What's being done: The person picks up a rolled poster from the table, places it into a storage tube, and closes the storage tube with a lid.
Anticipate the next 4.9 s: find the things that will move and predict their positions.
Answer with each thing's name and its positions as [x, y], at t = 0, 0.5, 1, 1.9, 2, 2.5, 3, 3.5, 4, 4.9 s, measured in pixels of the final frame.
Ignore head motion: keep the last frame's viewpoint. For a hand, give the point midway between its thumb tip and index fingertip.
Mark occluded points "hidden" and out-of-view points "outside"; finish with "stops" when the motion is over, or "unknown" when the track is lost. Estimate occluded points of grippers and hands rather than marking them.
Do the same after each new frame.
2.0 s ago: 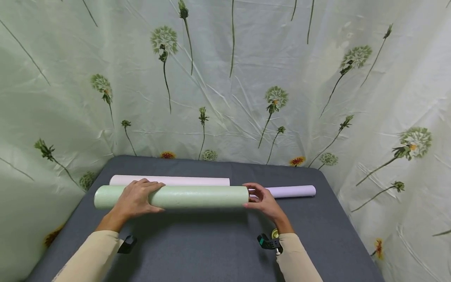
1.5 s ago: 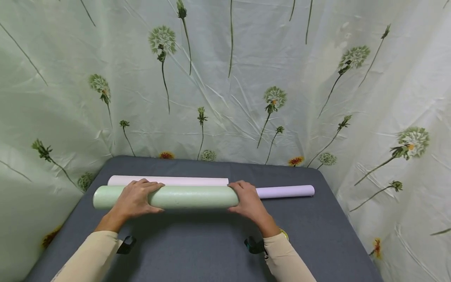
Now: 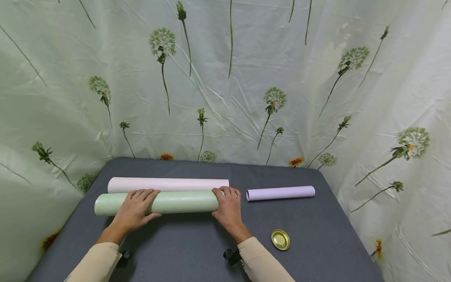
left hand: [156, 205] [154, 207] [153, 209] [154, 210] [154, 210] [154, 210] [159, 203] [151, 185] [150, 183] [151, 188]
right hand: [211, 203] [207, 206] [205, 208] [205, 209] [205, 208] [206, 208] [212, 204] [250, 195] [287, 195] [292, 196]

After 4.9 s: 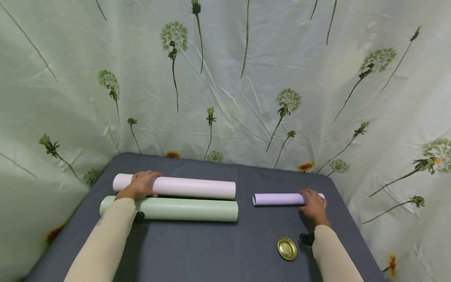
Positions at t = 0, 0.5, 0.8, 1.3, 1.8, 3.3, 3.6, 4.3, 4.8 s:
pale pink storage tube: [174, 186] [174, 186] [173, 186] [173, 186] [173, 187] [173, 187] [174, 185] [172, 181] [171, 178]
rolled lavender poster: [288, 199] [289, 200] [289, 201] [288, 200] [289, 199] [291, 190] [292, 189] [291, 188] [287, 186]
right hand: [301, 202] [301, 203] [301, 204] [300, 205] [300, 204] [304, 196] [304, 194] [304, 192] [300, 190]

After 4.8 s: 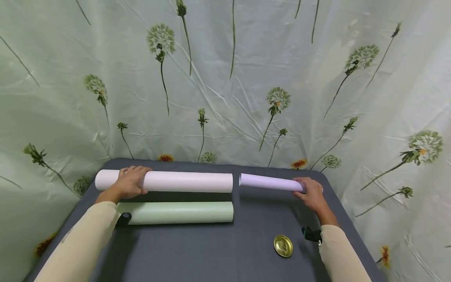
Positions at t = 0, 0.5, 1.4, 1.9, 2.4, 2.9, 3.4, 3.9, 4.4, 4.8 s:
rolled lavender poster: [280, 184] [275, 183] [272, 181] [269, 182] [265, 182] [259, 183] [253, 183] [247, 183] [243, 182] [241, 184]
right hand: [293, 187] [287, 186] [285, 183] [282, 184] [276, 185] [269, 186] [263, 186] [257, 186] [252, 185] [248, 186]

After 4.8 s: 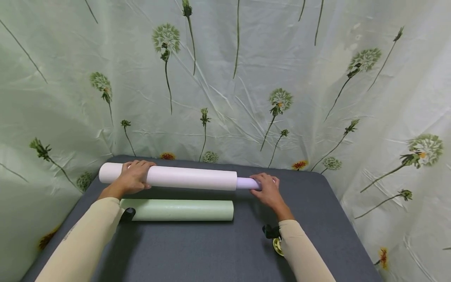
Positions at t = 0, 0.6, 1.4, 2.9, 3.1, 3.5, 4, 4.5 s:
right hand: [248, 186] [244, 186] [236, 185] [256, 179] [261, 181] [261, 184] [258, 185] [255, 183]

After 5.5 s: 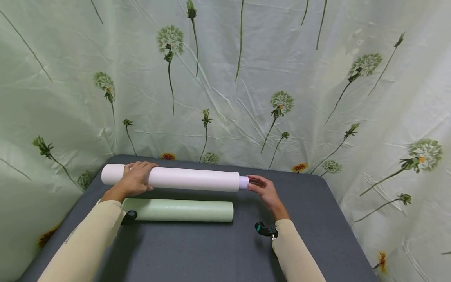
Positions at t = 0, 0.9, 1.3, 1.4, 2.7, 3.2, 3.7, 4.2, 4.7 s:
round gold metal lid: [280, 248] [280, 248] [280, 248] [280, 248] [280, 248] [280, 248] [281, 246] [282, 243] [279, 229]
right hand: [246, 182] [238, 181] [238, 182] [237, 182] [269, 218] [277, 238] [277, 250] [277, 247] [273, 232]

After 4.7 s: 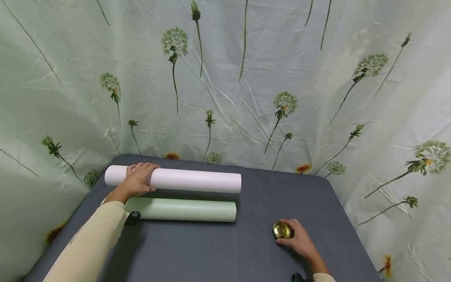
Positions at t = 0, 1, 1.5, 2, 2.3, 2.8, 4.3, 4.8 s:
round gold metal lid: [282, 230] [263, 209] [258, 199] [254, 190] [252, 186] [248, 183] stops
right hand: [276, 233] [260, 211] [256, 200] [252, 191] [249, 188] [246, 183] stops

